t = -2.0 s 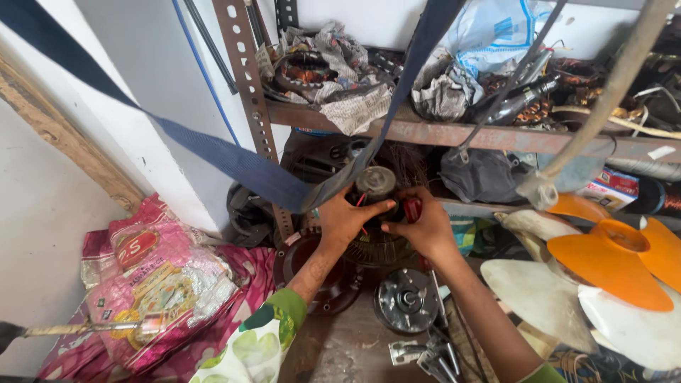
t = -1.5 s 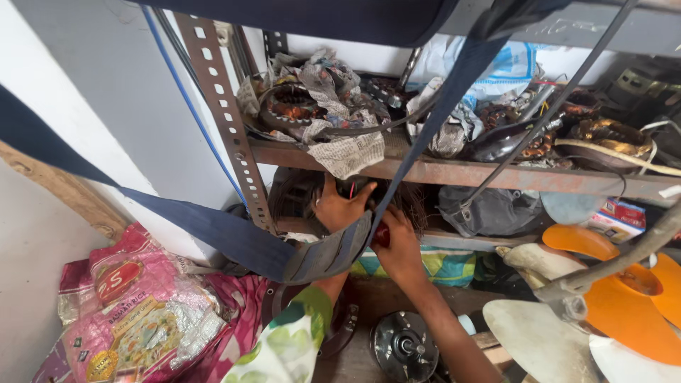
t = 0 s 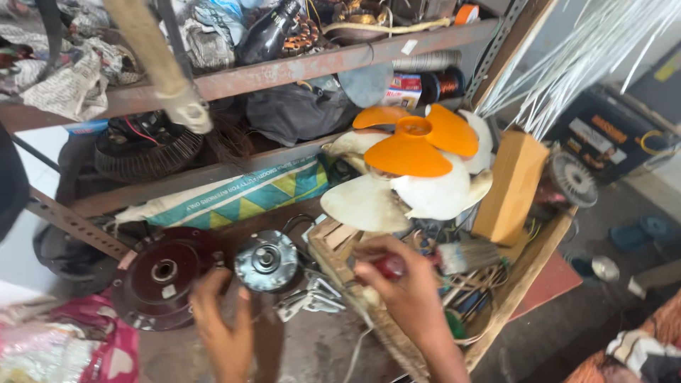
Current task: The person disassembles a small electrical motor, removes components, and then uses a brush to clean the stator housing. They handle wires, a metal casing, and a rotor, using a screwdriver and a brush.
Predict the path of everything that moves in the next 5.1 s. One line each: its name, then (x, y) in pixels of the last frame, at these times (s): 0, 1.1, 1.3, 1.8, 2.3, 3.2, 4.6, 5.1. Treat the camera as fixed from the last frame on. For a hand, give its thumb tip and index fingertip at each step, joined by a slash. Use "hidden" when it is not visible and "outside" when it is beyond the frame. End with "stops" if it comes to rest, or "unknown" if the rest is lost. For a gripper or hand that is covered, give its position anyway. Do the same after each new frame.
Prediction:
red-handled screwdriver: (385, 268) (444, 303) (444, 303) hidden hidden hidden hidden hidden
paintbrush with red handle: (452, 259) (454, 235) (451, 197) (430, 208) (339, 273) outside (164, 293) (183, 290)
round maroon motor housing: (165, 277) (165, 277) (165, 277) (165, 277) (165, 277) (165, 277) (221, 261) (236, 310)
left hand: (246, 291)/(225, 275) (421, 273)/(414, 246) (434, 248)/(423, 224) (431, 255)/(420, 232) (331, 321)/(323, 312) outside (198, 297)/(197, 297) (201, 340)/(194, 335)
right hand: (357, 268)/(359, 250) (463, 288)/(459, 271) (453, 288)/(451, 265) (423, 244)/(420, 221) (338, 262)/(334, 242) outside (167, 299)/(162, 283) (176, 305)/(181, 292)

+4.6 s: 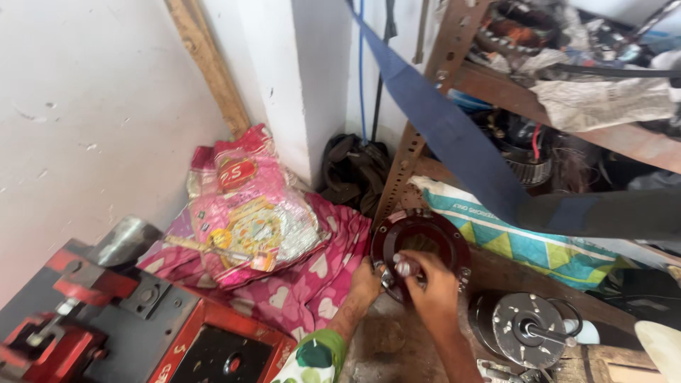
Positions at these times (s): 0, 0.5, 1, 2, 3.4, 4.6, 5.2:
paintbrush with red handle: (411, 266) (435, 281) (422, 304) (450, 285) (508, 317) (469, 310) (469, 305)
round maroon motor housing: (419, 253) (403, 301) (410, 294) stops
left hand: (385, 265)/(381, 262) (365, 298)/(360, 287) (365, 292)/(365, 279) (367, 289)/(366, 278) (364, 291)/(364, 275) (368, 284)/(366, 271) (368, 284)/(368, 273)
right hand: (401, 268)/(406, 252) (416, 286)/(420, 275) (401, 308)/(403, 296) (429, 293)/(431, 276) (488, 322)/(498, 314) (451, 319)/(463, 313) (457, 321)/(467, 322)

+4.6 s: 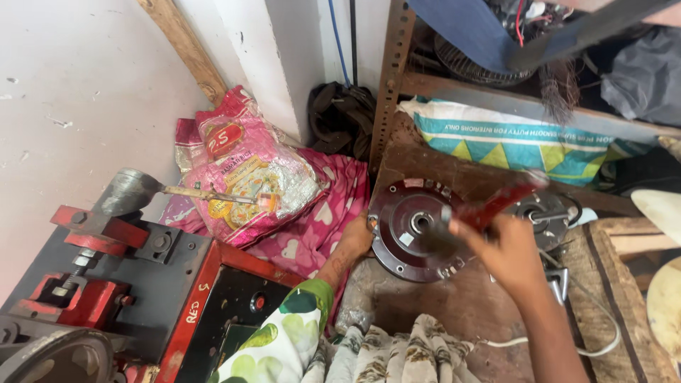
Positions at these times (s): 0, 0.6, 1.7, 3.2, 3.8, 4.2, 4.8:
paintbrush with red handle: (473, 219) (473, 215) (449, 277) (467, 219) (458, 249) (465, 188) (449, 219)
right hand: (457, 230)/(468, 225) (464, 231)/(474, 232) (440, 289)/(437, 270) (450, 221)/(463, 218) (443, 254)/(451, 238) (444, 193)/(459, 190) (434, 234)/(437, 223)

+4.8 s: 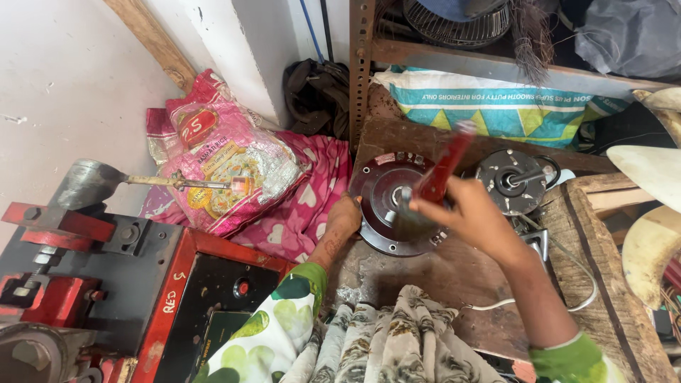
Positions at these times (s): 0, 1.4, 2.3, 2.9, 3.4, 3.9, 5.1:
paintbrush with red handle: (428, 189) (457, 194) (483, 204) (410, 190) (449, 185) (479, 145) (425, 183)
left hand: (358, 198)/(349, 201) (361, 199)/(349, 199) (358, 196)/(347, 194) (361, 198)/(347, 191) (365, 211)/(349, 210) (358, 205)/(349, 197) (357, 213)/(351, 206)
right hand: (414, 206)/(417, 195) (448, 192)/(459, 191) (467, 218)/(472, 212) (394, 199)/(402, 196) (426, 167)/(435, 168) (444, 135)/(455, 130) (399, 174)/(408, 176)

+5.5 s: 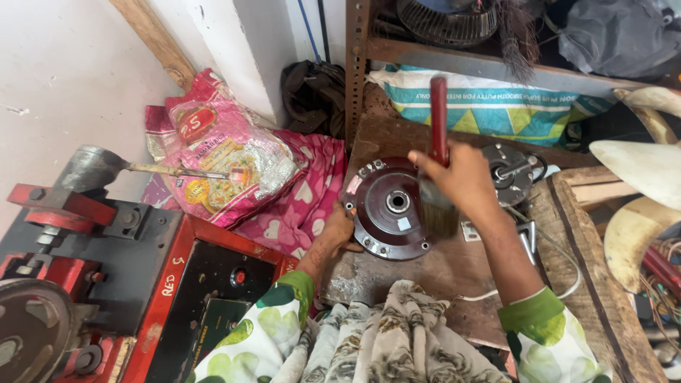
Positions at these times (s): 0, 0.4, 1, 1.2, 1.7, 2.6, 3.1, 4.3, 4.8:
paintbrush with red handle: (438, 165) (395, 184) (430, 144) (391, 182) (419, 178) (402, 209) (447, 200) (451, 182) (528, 155)
round maroon motor housing: (396, 207) (394, 210) (396, 211) (397, 211) (395, 208) (393, 201) (397, 196) (394, 200) (409, 201)
left hand: (352, 212)/(347, 207) (352, 214)/(345, 205) (356, 215)/(348, 209) (357, 215)/(351, 208) (355, 216)/(350, 210) (348, 221)/(373, 185) (355, 210)/(369, 174) (360, 237)/(400, 184) (381, 229)/(395, 194)
right hand: (413, 158)/(430, 167) (397, 189)/(410, 177) (404, 137)/(410, 134) (370, 179)/(374, 167) (392, 181)/(394, 170) (387, 236)/(389, 199) (451, 213)/(434, 196) (437, 190)/(436, 178) (525, 161)/(517, 147)

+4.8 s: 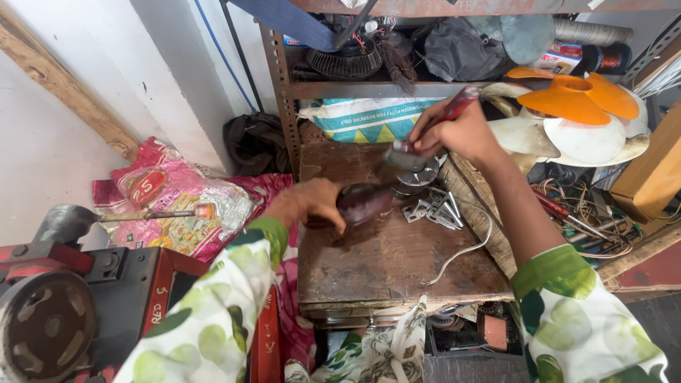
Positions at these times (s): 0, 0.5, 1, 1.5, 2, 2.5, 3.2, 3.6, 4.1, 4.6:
paintbrush with red handle: (424, 138) (383, 180) (391, 212) (403, 208) (369, 249) (352, 240) (375, 240) (398, 183) (391, 243) (411, 192)
round maroon motor housing: (356, 204) (340, 189) (340, 186) (345, 184) (338, 179) (334, 178) (329, 180) (334, 185) (338, 184) (351, 192)
left hand: (339, 232)/(345, 203) (337, 182)/(344, 148) (335, 177)/(347, 148) (338, 172)/(346, 142) (323, 165)/(329, 136) (315, 163)/(321, 137) (309, 171)/(310, 145) (314, 171)/(328, 145) (323, 167)/(338, 139) (360, 154)/(339, 148)
right hand: (423, 143)/(415, 135) (386, 194)/(375, 185) (390, 234)/(385, 228) (405, 219)/(398, 213) (377, 261)/(368, 256) (361, 260)/(356, 256) (376, 249)/(371, 251) (410, 195)/(401, 196) (400, 259)/(394, 252) (417, 199)/(418, 203)

